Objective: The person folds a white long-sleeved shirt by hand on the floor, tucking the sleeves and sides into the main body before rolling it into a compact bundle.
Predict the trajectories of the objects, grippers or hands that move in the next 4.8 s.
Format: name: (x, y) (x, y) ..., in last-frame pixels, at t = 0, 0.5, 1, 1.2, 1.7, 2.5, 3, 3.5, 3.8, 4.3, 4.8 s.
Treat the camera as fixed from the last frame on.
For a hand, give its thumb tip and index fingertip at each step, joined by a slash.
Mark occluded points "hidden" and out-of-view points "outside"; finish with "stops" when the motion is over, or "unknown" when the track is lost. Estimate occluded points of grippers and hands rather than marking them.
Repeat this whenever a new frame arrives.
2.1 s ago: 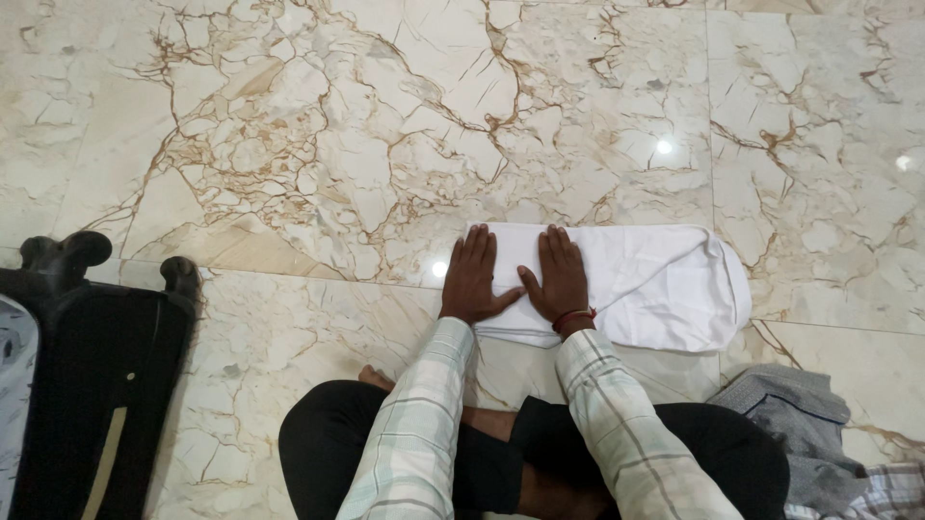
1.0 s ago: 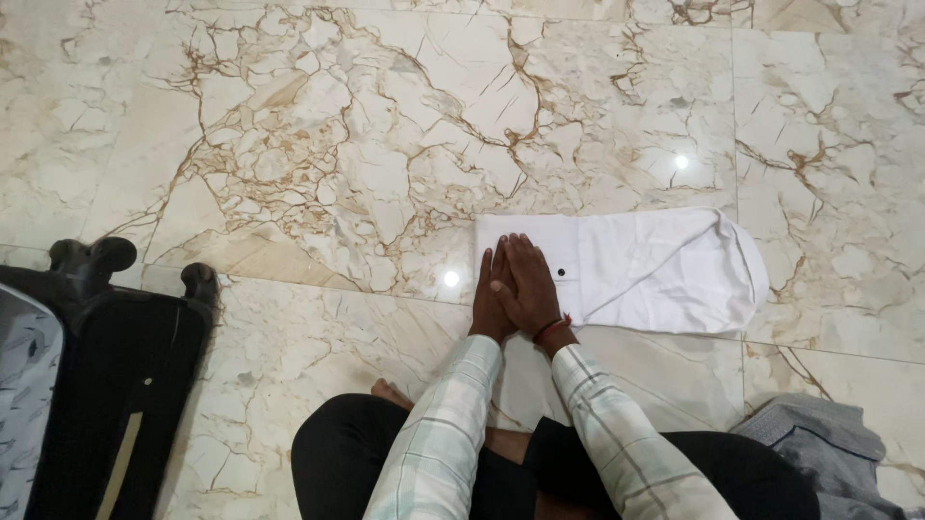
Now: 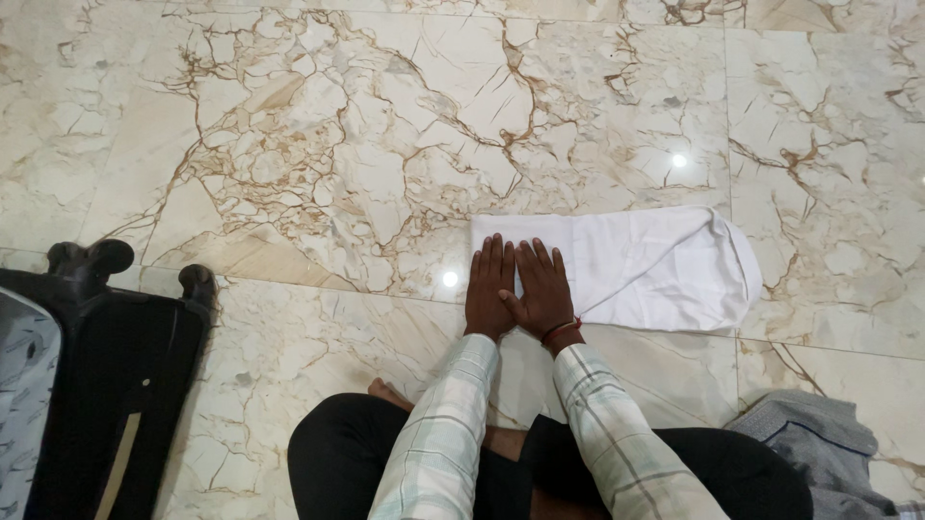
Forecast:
left hand: (522, 281)/(508, 242) (513, 279)/(483, 245) (505, 264)/(469, 239) (539, 266)/(506, 227) (572, 269)/(541, 231) (529, 259)/(497, 227) (514, 275)/(490, 244) (510, 282)/(493, 245) (514, 280)/(491, 245) (514, 284)/(478, 247) (515, 283)/(476, 246)
right hand: (500, 290)/(518, 248) (510, 280)/(529, 246) (532, 278)/(554, 247) (534, 279)/(551, 248) (528, 284)/(544, 244) (527, 283)/(543, 250) (509, 284)/(523, 257) (488, 296)/(508, 256) (487, 296)/(516, 252) (504, 290)/(534, 250) (507, 285)/(540, 248)

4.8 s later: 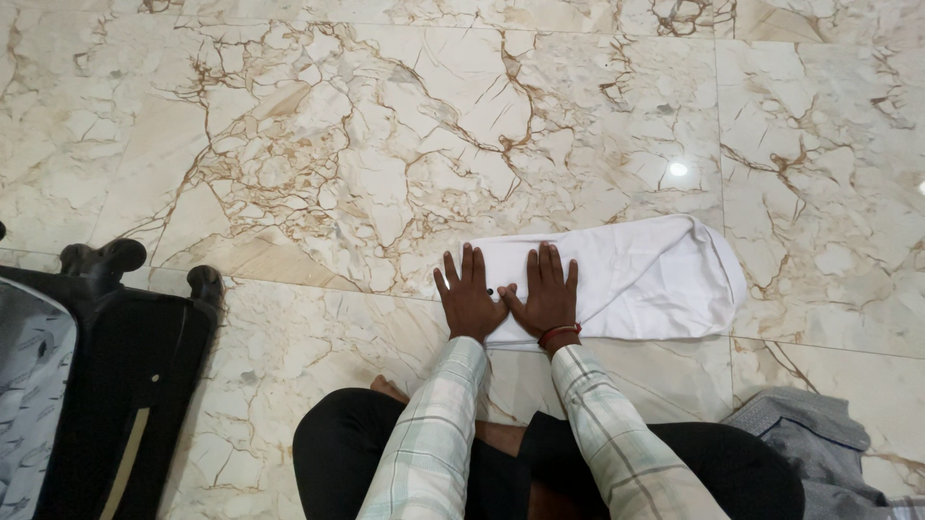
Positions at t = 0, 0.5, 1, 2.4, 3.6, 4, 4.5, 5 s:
white long-sleeved shirt: (603, 283) (602, 283) (602, 278) (598, 278) (573, 299) (574, 301) (579, 301) (584, 300)
left hand: (511, 285)/(474, 249) (513, 286)/(470, 249) (506, 281)/(459, 249) (494, 287)/(469, 284) (499, 283)/(480, 259) (515, 289)/(496, 261) (533, 291)/(511, 264) (548, 296)/(527, 264)
right hand: (503, 288)/(535, 251) (517, 285)/(552, 251) (522, 288)/(555, 255) (526, 301)/(556, 266) (498, 294)/(496, 271) (510, 290)/(503, 276) (532, 284)/(522, 273) (552, 281)/(531, 280)

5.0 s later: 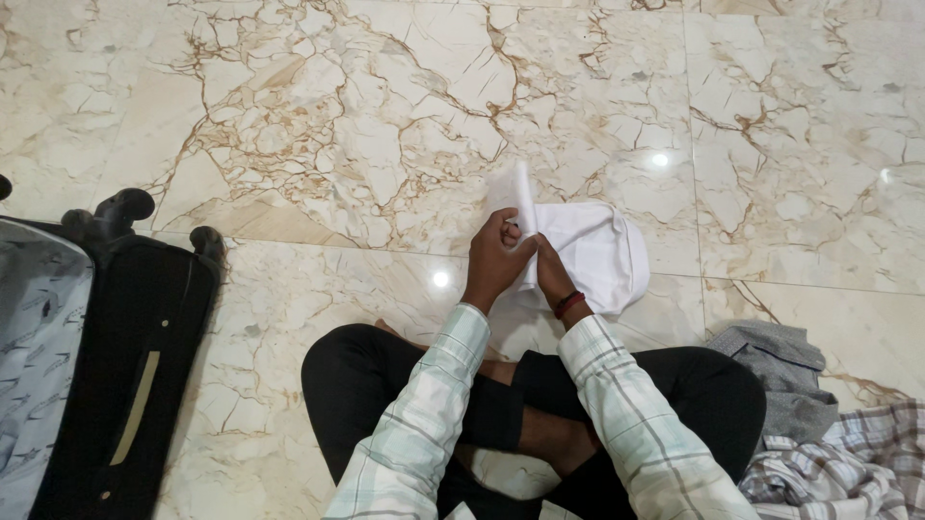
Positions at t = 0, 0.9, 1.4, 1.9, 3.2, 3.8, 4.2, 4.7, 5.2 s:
white long-sleeved shirt: (567, 250) (567, 239) (560, 248) (561, 252) (555, 254) (518, 247) (517, 240) (520, 237) (521, 233)
left hand: (534, 240)/(515, 214) (574, 253)/(556, 225) (530, 274)/(505, 241) (519, 268)/(489, 247) (499, 248)/(505, 259) (470, 246)/(461, 252) (470, 246)/(452, 247) (471, 248)/(448, 238) (482, 240)/(456, 222)
right hand: (538, 238)/(518, 240) (585, 231)/(563, 230) (576, 248)/(585, 240) (578, 256)/(595, 258) (582, 263)/(591, 261) (543, 257)/(559, 244) (540, 253)/(551, 221) (541, 254)/(547, 226) (550, 249)/(564, 222)

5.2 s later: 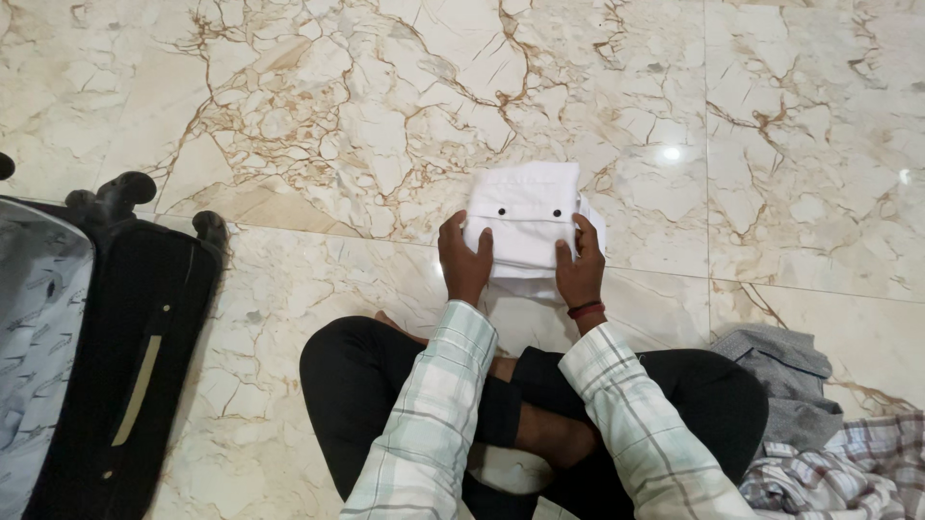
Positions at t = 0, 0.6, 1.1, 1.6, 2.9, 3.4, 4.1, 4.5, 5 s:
white long-sleeved shirt: (529, 227) (537, 232) (541, 240) (539, 238) (522, 236) (498, 136) (498, 221) (517, 267) (521, 261)
left hand: (489, 232)/(464, 213) (527, 259)/(500, 228) (533, 270)/(507, 234) (529, 262)/(508, 228) (481, 220)/(464, 221) (506, 202)/(511, 197) (465, 230)/(439, 218) (492, 270)/(481, 252) (495, 224)/(475, 217)
right hand: (559, 244)/(574, 217) (557, 254)/(563, 231) (568, 265)/(572, 255) (531, 262)/(538, 239) (553, 249)/(565, 226) (603, 228)/(610, 218) (543, 234)/(559, 219) (560, 285)/(564, 271) (566, 229)/(574, 213)

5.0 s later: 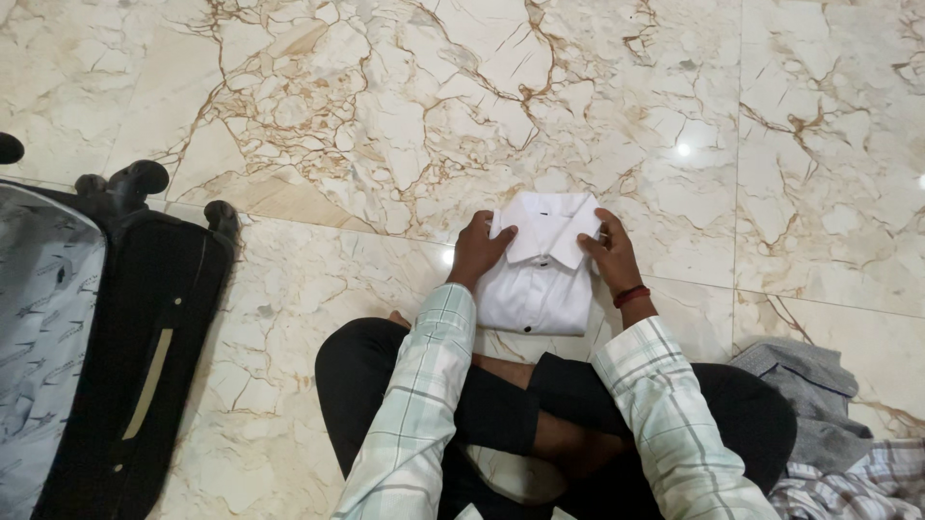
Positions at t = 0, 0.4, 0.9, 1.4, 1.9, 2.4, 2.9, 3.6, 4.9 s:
white long-sleeved shirt: (538, 266) (531, 245) (528, 254) (533, 249) (531, 243) (531, 248) (533, 238) (534, 237) (533, 227)
left hand: (512, 227)/(490, 217) (487, 220)/(480, 206) (483, 226)/(472, 227) (479, 218)/(477, 236) (484, 226)/(475, 234) (492, 235)/(483, 246) (492, 232)/(488, 226) (534, 254)/(520, 256) (534, 261)/(531, 227)
right hand: (587, 235)/(596, 217) (583, 236)/(591, 203) (580, 243)/(589, 225) (584, 246)/(596, 245) (584, 245)/(586, 257) (569, 258)/(567, 256) (574, 248)/(574, 243) (564, 257)/(568, 246) (539, 269)/(539, 246)

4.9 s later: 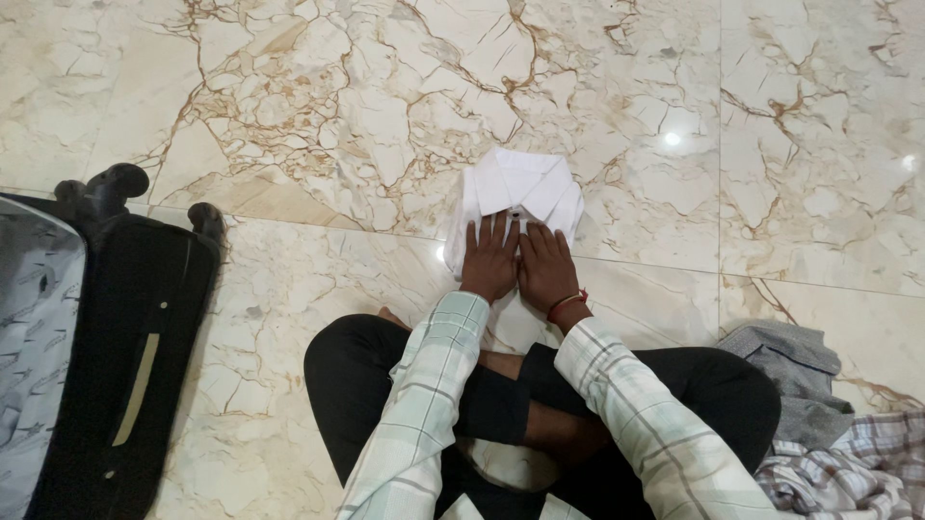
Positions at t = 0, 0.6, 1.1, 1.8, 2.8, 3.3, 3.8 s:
white long-sleeved shirt: (516, 221) (517, 221) (524, 239) (532, 253) stops
black wheeled suitcase: (87, 355) (87, 355) (87, 355) (87, 355) (68, 357) (58, 370) (124, 327)
left hand: (519, 255)/(515, 221) (510, 250)/(474, 218) (491, 245)/(464, 232) (341, 180)/(301, 155) (93, 237)/(93, 258) (177, 256)/(109, 261) (309, 209)/(235, 189)
right hand: (523, 262)/(523, 239) (519, 265)/(552, 225) (555, 251)/(592, 229) (558, 266)/(566, 256) (555, 264)/(565, 250) (558, 261)/(565, 249) (563, 262)/(571, 247)

